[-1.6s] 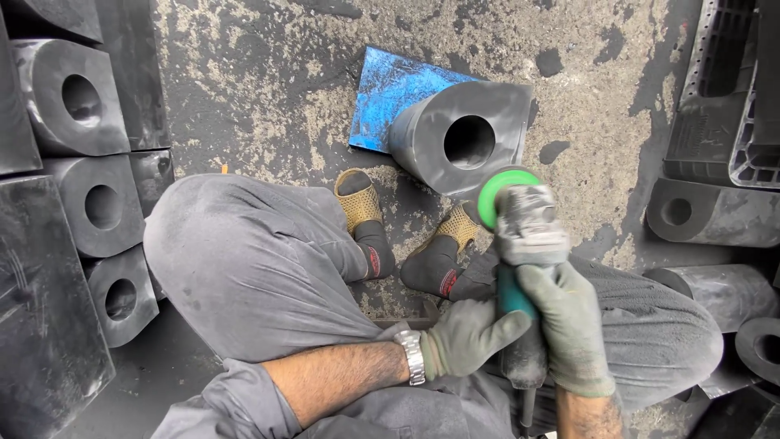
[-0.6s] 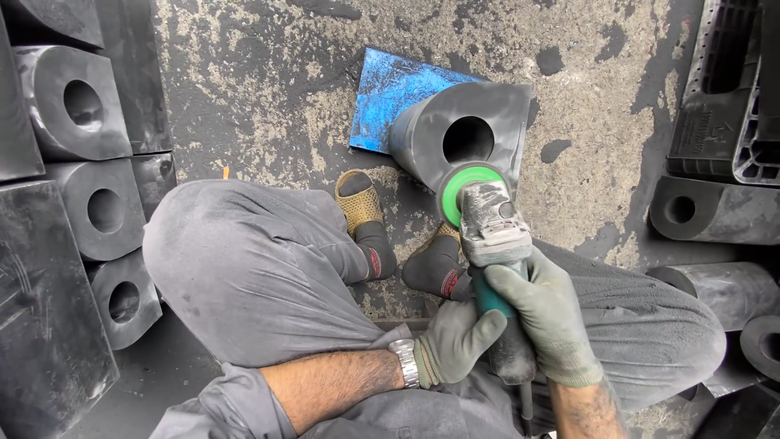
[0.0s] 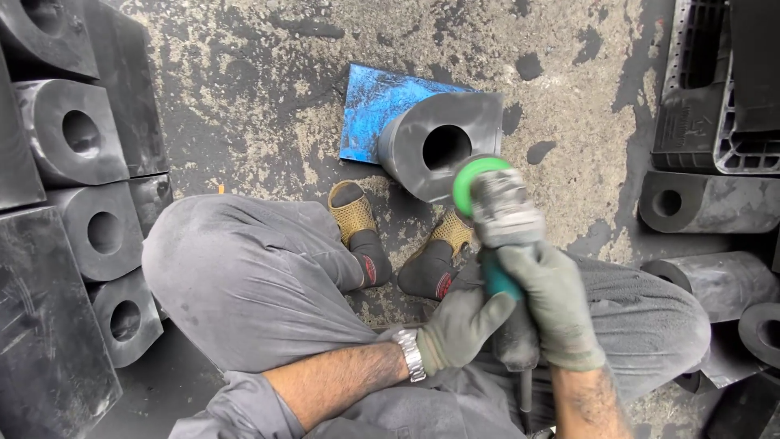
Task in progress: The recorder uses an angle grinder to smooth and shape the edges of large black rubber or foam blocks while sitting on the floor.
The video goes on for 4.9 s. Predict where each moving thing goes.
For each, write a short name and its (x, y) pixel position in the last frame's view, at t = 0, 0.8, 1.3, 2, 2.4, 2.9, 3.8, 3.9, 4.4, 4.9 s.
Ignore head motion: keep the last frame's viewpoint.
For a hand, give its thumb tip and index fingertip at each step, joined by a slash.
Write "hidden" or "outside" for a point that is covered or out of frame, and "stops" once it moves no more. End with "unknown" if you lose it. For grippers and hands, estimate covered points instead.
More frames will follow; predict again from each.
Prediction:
teal angle grinder with green disc: (506, 254) (523, 262) (524, 302) (583, 298) (574, 306) (523, 276) (511, 277) (515, 281) (500, 277) (487, 269)
black D-shaped rubber block with hole: (441, 145) (441, 145) (441, 145) (442, 129) (447, 145) stops
left hand: (504, 301)/(501, 303) (519, 321)/(497, 313) (519, 357)/(492, 352) (524, 185)/(518, 109) (513, 298)/(497, 245) (507, 326)/(486, 332) (497, 327)/(487, 325) (498, 329)/(486, 329) (501, 329)/(488, 333) (495, 325)/(484, 328)
right hand: (503, 253)/(498, 237) (533, 256)/(516, 243) (531, 300)/(517, 287) (613, 305)/(574, 279) (599, 308)/(563, 283) (526, 274)/(516, 259) (507, 276)/(497, 266) (512, 276)/(502, 264) (497, 274)/(492, 257) (484, 264)/(477, 249)

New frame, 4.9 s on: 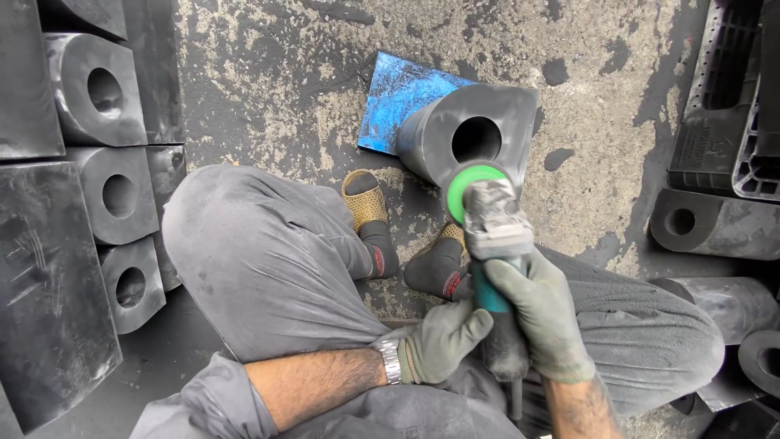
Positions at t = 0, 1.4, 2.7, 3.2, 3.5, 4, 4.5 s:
teal angle grinder with green disc: (497, 266) (549, 274) (535, 269) (529, 274) (518, 274) (525, 278) (526, 271)
left hand: (502, 324)/(489, 328) (527, 326)/(502, 326) (518, 317)/(498, 317) (509, 317)/(495, 319) (500, 323)/(486, 323) (504, 326)/(488, 328) (505, 320)/(492, 322)
right hand: (496, 260)/(489, 245) (563, 275)/(539, 260) (538, 263)/(524, 250) (531, 269)/(517, 258) (517, 273)/(508, 261) (522, 274)/(511, 264) (527, 267)/(515, 255)

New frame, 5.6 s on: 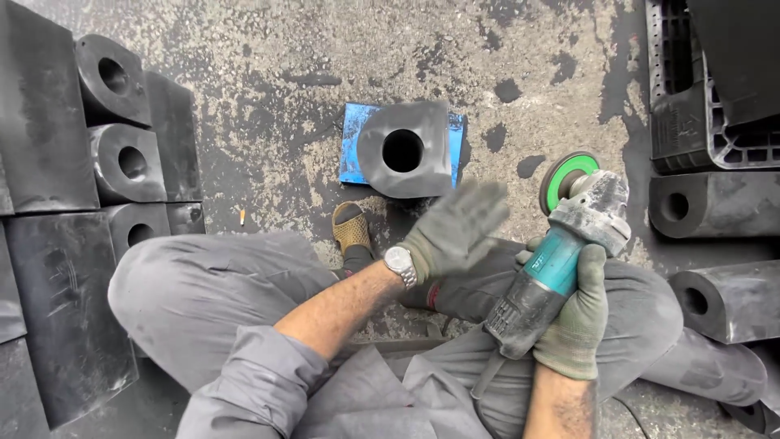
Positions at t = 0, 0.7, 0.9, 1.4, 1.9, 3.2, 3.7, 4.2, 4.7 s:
teal angle grinder with green disc: (563, 250) (575, 257) (559, 256) (551, 258) (511, 253) (315, 196) (364, 196) (411, 195) (376, 204)
black D-shaped rubber block with hole: (405, 149) (420, 150) (410, 152) (410, 157) (389, 182) (378, 177) (378, 177) (373, 175) (383, 175)
left hand: (493, 243)/(510, 199) (392, 150)/(383, 137) (441, 211)/(426, 162) (406, 133)/(373, 146) (322, 161)/(327, 176) (323, 229)/(322, 216) (360, 220)/(373, 222) (356, 201)/(351, 192) (355, 205)/(352, 188)
right hand: (599, 252)/(552, 235) (603, 259)/(556, 248) (583, 256)/(544, 248) (569, 250)/(539, 242) (517, 251)/(503, 242) (286, 201)/(310, 197) (343, 193)/(353, 193) (400, 186)/(406, 188) (359, 199)/(372, 198)

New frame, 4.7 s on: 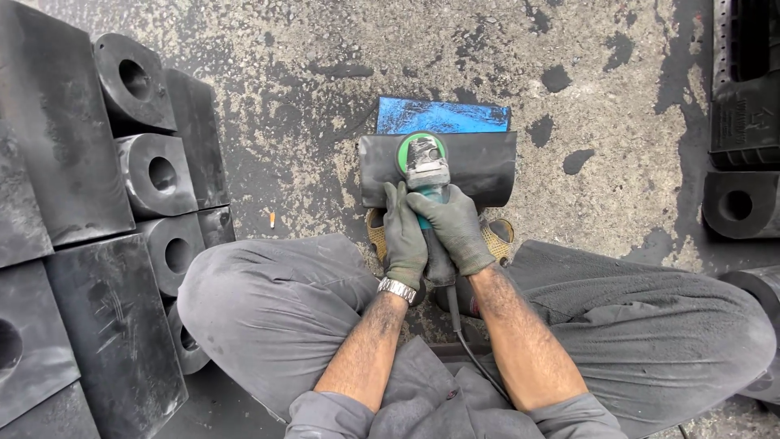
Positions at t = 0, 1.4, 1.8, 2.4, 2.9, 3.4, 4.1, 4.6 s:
teal angle grinder with green disc: (429, 201) (523, 190) (470, 193) (543, 193) (739, 242) (703, 248) (676, 249) (656, 250)
black D-shaped rubber block with hole: (439, 169) (435, 170) (435, 167) (436, 168) (438, 168) (412, 160) (364, 148) (331, 148)
left hand: (405, 200)/(399, 180) (412, 196)/(401, 180) (413, 198)/(402, 180) (414, 197)/(403, 181) (525, 214)/(532, 178) (466, 186)/(465, 181) (384, 186)/(350, 159) (290, 106)/(275, 132)
right hand: (412, 197)/(424, 193) (516, 177)/(515, 181) (456, 184)/(461, 185) (543, 174)/(537, 180) (773, 241)/(726, 218) (730, 243)/(691, 222) (699, 236)/(670, 217) (675, 237)/(651, 220)

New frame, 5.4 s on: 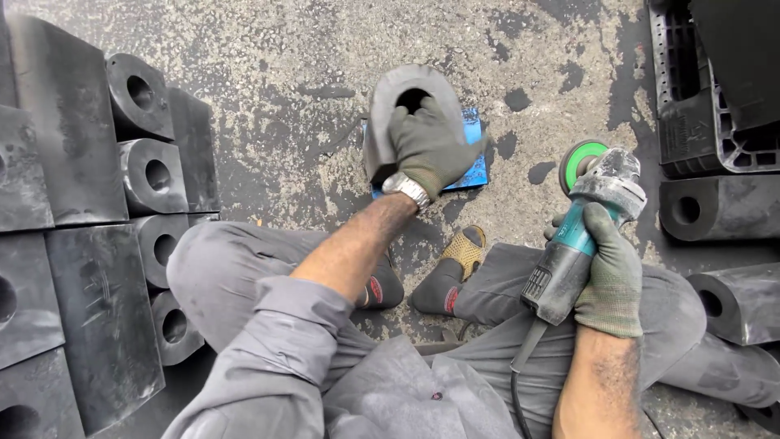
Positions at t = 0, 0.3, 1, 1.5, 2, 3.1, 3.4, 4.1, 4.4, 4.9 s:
teal angle grinder with green disc: (585, 226) (585, 222) (578, 229) (557, 227) (462, 279) (506, 264) (439, 272) (482, 263) (485, 263) (478, 259)
black D-shaped rubber block with hole: (412, 124) (400, 120) (425, 141) (432, 139) (433, 146) stops
left hand: (471, 131)/(410, 90) (452, 158)/(414, 132) (467, 188)/(431, 170) (473, 193)/(441, 160) (446, 324)/(444, 336) (492, 298)/(479, 319) (437, 310)/(437, 328) (473, 300)/(465, 319) (478, 301)/(468, 321) (471, 294)/(467, 315)
right hand: (594, 206)/(577, 204) (592, 208)/(576, 206) (585, 214)/(573, 210) (564, 218)/(548, 209) (451, 277)/(449, 265) (507, 255)/(498, 254) (430, 270)/(431, 261) (472, 257)/(467, 252) (478, 257)/(471, 254) (468, 252)/(464, 248)

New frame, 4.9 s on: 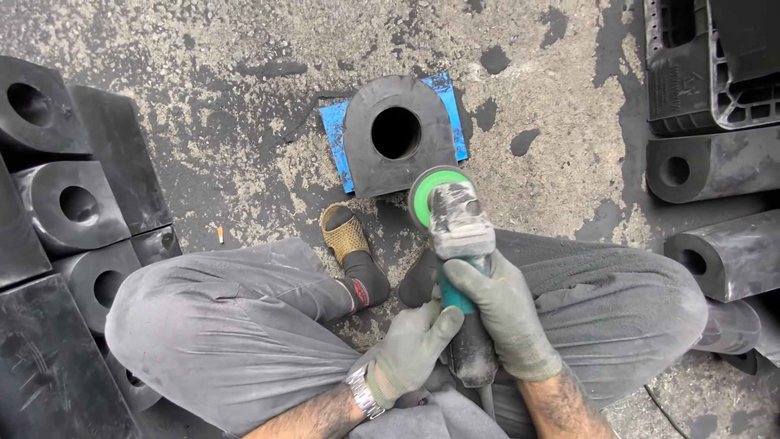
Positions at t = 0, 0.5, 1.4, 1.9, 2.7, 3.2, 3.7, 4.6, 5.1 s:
teal angle grinder with green disc: (462, 268) (475, 262) (482, 266) (402, 274) (425, 276) (420, 269) (414, 262) (427, 266) (415, 269)
left hand: (456, 312)/(451, 325) (467, 304)/(452, 321) (485, 345)/(465, 325) (416, 336)/(412, 330) (428, 337)/(415, 337) (421, 327)/(410, 331) (417, 321)/(410, 323) (430, 326)/(423, 322) (428, 332)/(423, 329)
right hand: (451, 266)/(446, 255) (469, 257)/(459, 251) (481, 270)/(473, 253) (389, 286)/(392, 261) (412, 282)/(416, 263) (410, 274)/(413, 255) (402, 268)/(406, 249) (421, 273)/(422, 254) (410, 281)/(411, 256)

